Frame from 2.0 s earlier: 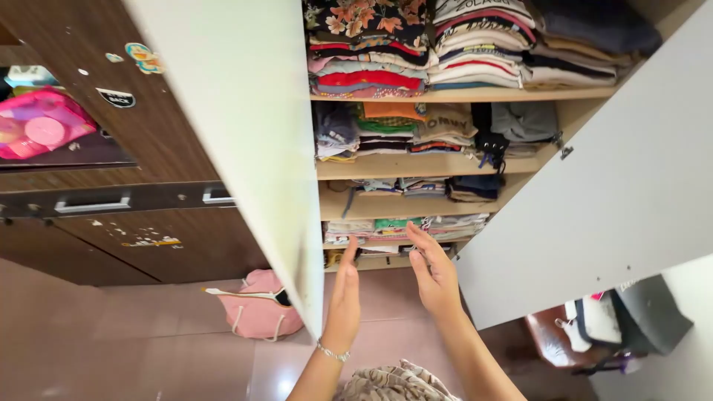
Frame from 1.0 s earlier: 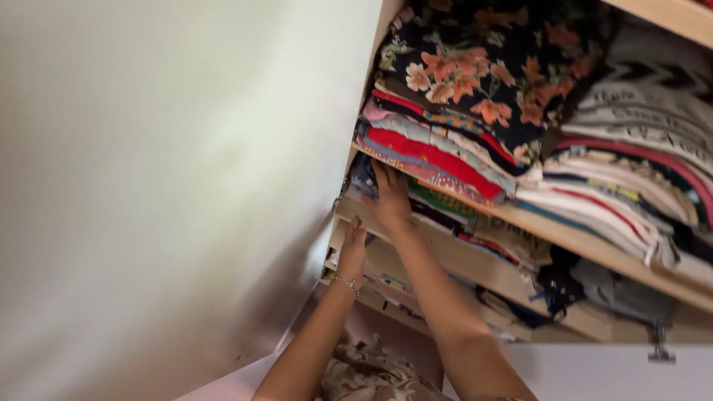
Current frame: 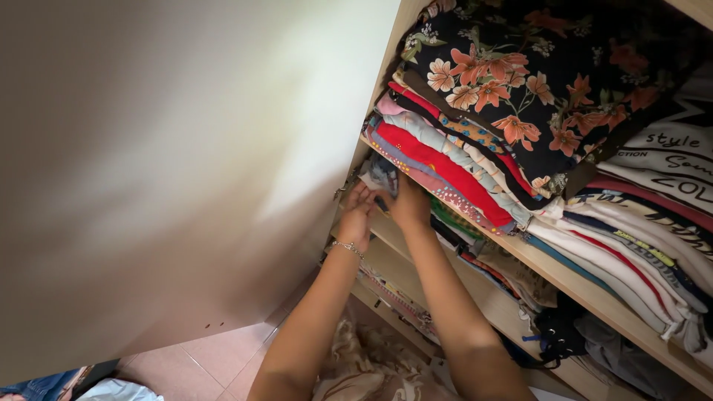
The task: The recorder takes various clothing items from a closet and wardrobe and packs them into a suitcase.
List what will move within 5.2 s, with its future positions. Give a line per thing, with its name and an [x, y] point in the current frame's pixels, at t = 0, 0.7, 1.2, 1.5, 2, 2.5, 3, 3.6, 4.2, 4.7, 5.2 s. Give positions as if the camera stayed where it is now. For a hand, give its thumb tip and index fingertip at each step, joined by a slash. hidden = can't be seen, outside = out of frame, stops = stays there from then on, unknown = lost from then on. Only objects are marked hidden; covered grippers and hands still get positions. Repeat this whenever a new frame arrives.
navy folded garment: [382, 174] [371, 221] [358, 240] [361, 240] [414, 192] [385, 174] [389, 172] [448, 229] [372, 253] [388, 246] [371, 248]
light blue and gray folded garments: [371, 182] [362, 253] [344, 264] [344, 263] [356, 249] [354, 245] [356, 246] [352, 256] [346, 286] [335, 278] [328, 275]
floral and dark gray folded garments: hidden [382, 185] [382, 185] [382, 185] [382, 185] [382, 185] [374, 182] [406, 226] [347, 265] [356, 271] [337, 264]
left hand: [371, 201]/[367, 182] [341, 235]/[364, 231] [347, 262]/[357, 250] [353, 271]/[348, 242] [347, 265]/[346, 245] [345, 257]/[352, 249] [345, 256]/[351, 247] [338, 264]/[350, 254] [330, 270]/[354, 267] [339, 272]/[353, 265] [342, 268]/[339, 251]
right hand: [376, 194]/[401, 162] [374, 251]/[382, 233] [369, 270]/[378, 248] [370, 264]/[378, 252] [409, 200]/[420, 187] [387, 188]/[398, 167] [392, 187]/[407, 170] [432, 236]/[432, 232] [374, 285]/[383, 270] [384, 275]/[385, 265] [375, 266]/[380, 249]

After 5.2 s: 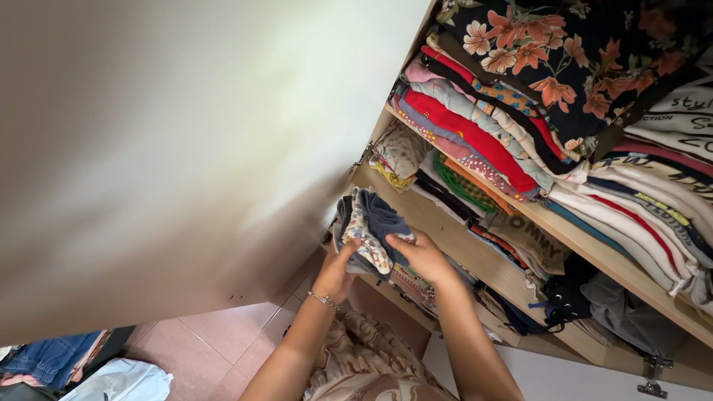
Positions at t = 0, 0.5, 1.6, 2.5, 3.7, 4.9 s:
navy folded garment: [385, 221] [402, 148] [413, 159] stops
light blue and gray folded garments: [345, 247] [348, 252] [362, 255] [371, 237] [385, 227] [361, 305]
floral and dark gray folded garments: [363, 233] [362, 213] [370, 231] [364, 221] [369, 213] [430, 354]
white folded garments: hidden hidden hidden hidden [429, 134] [482, 248]
left hand: [358, 240]/[352, 225] [346, 232]/[356, 226] [361, 234]/[373, 229] [376, 229]/[385, 218] [383, 212]/[395, 205] [391, 333]/[370, 287]
right hand: [389, 238]/[392, 222] [402, 161]/[415, 132] [385, 202]/[387, 188] [391, 209]/[395, 193] [437, 148]/[449, 129] [508, 279]/[481, 241]

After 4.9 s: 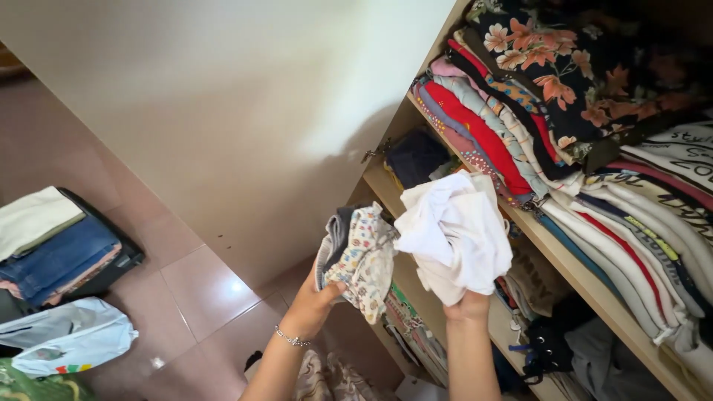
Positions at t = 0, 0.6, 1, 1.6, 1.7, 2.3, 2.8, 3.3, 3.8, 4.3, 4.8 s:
light blue and gray folded garments: [325, 256] [279, 257] [280, 258] [278, 257] [277, 257] [304, 282] [305, 277] [304, 262] [318, 256] [317, 257] hidden
floral and dark gray folded garments: [363, 260] [314, 256] [315, 263] [315, 262] [314, 262] [339, 317] [342, 323] [344, 313] hidden hidden hidden
white folded garments: [455, 235] [402, 244] [394, 242] [403, 244] [404, 246] [354, 258] [344, 260] [338, 253] [344, 255] [345, 252] [337, 250]
cream folded garment: hidden hidden hidden hidden hidden [378, 226] [359, 225] [348, 218] [361, 229] [361, 227] [343, 225]
left hand: [344, 288]/[340, 246] [292, 276]/[301, 252] [290, 282]/[299, 255] [288, 276]/[300, 257] [289, 277]/[299, 258] [311, 274]/[316, 254] [315, 276]/[326, 259] [309, 266]/[326, 256] [325, 275]/[331, 253] [326, 276]/[329, 247] [319, 274]/[330, 257]
right hand: [471, 266]/[456, 232] [428, 256]/[412, 242] [421, 259]/[409, 232] [435, 252]/[415, 233] [433, 257]/[418, 242] [383, 275]/[388, 249] [367, 287]/[376, 246] [359, 291]/[370, 232] [346, 262]/[379, 239] [346, 274]/[360, 235] [326, 295]/[350, 243]

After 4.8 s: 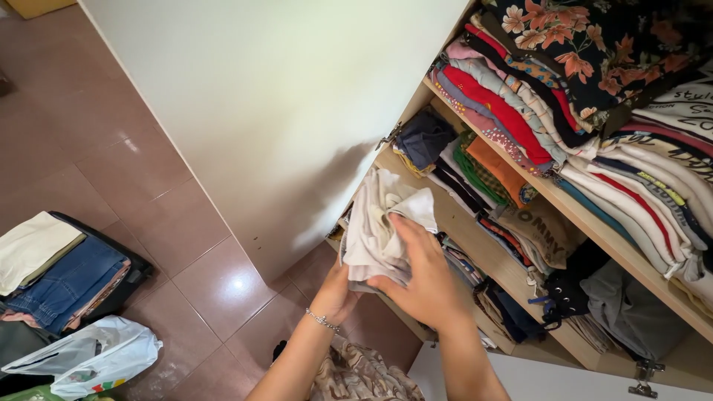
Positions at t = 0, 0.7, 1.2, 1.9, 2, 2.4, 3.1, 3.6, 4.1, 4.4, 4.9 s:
white folded garments: [374, 232] [372, 236] [373, 248] [389, 244] [386, 244] [400, 203] [403, 195] [390, 217] [379, 224] [382, 228] [353, 238]
cream folded garment: [409, 207] [412, 213] [431, 223] [453, 205] [453, 206] [463, 208] stops
yellow folded garment: hidden hidden hidden hidden hidden hidden hidden [415, 166] [419, 197] [418, 207] [390, 226]
left hand: [356, 256]/[359, 240] [351, 252]/[365, 238] [349, 255]/[364, 250] [367, 248]/[382, 251] [365, 247]/[379, 249] [378, 205]/[391, 208] [380, 198]/[393, 198] [377, 213]/[387, 213] [379, 221]/[392, 223] [370, 231]/[383, 232] [353, 245]/[366, 242]
right hand: [380, 272]/[398, 223] [408, 250]/[404, 233] [454, 231]/[443, 224] [432, 208]/[442, 205] [431, 209]/[438, 205] [436, 145]/[438, 138] [455, 124]/[463, 109] [425, 192]/[422, 187] [406, 227]/[409, 198] [411, 237]/[424, 213] [370, 264]/[379, 235]

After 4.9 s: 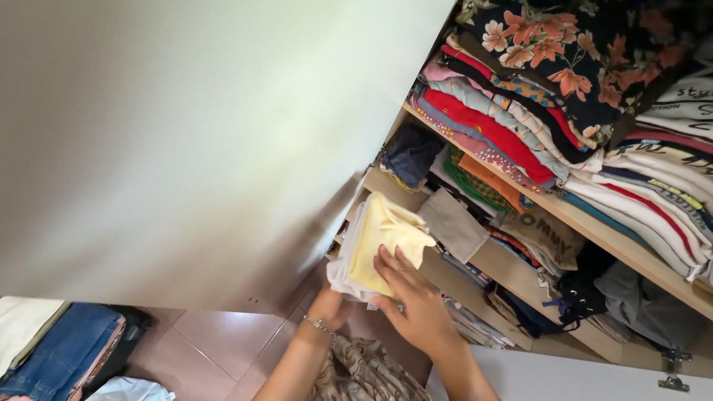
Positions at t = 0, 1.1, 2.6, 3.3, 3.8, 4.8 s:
white folded garments: [349, 263] [369, 300] [362, 275] [354, 270] [374, 270] outside
cream folded garment: [452, 224] [452, 215] [433, 159] [426, 155] [426, 155] hidden
yellow folded garment: [387, 243] [398, 270] [393, 246] [389, 250] [394, 237] outside
left hand: [351, 266]/[364, 259] [371, 295]/[382, 289] [366, 272]/[377, 264] [358, 273]/[369, 266] [367, 285]/[365, 269] outside
right hand: [373, 298]/[377, 261] [457, 221]/[459, 211] [433, 185]/[432, 161] [400, 192]/[415, 165] [405, 283]/[400, 235] outside

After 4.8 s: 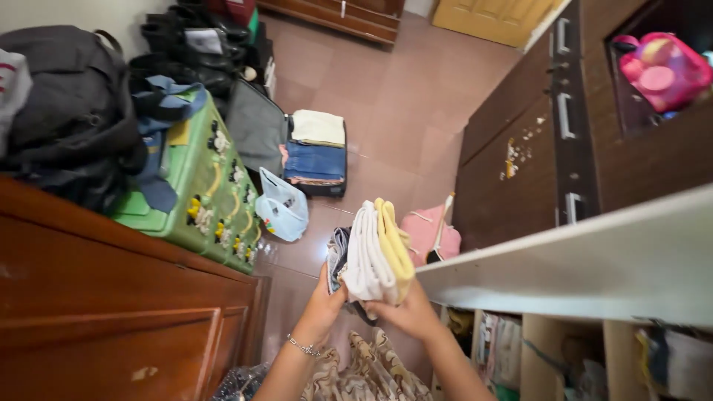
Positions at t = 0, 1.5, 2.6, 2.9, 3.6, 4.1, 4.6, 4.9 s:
light blue and gray folded garments: [333, 262] [285, 105] [280, 136] [278, 155] [283, 161] stops
floral and dark gray folded garments: [343, 254] [291, 100] [285, 135] [288, 152] [293, 158] stops
white folded garments: [365, 255] [306, 94] [296, 128] [299, 143] [291, 145] [296, 144] [292, 137] [297, 141]
yellow folded garment: [393, 247] [325, 88] [305, 122] [306, 134] [304, 152] [307, 138] [303, 132] [306, 139]
left hand: [351, 280]/[344, 255] [295, 109]/[297, 107] [295, 132]/[280, 142] [291, 153]/[282, 157] [294, 159]/[284, 161] stops
right hand: [376, 303]/[385, 256] [308, 113]/[316, 86] [306, 135]/[306, 130] [306, 142]/[306, 141] [290, 133]/[304, 134] [300, 142]/[308, 134] [291, 144]/[290, 142] [293, 151]/[295, 150]

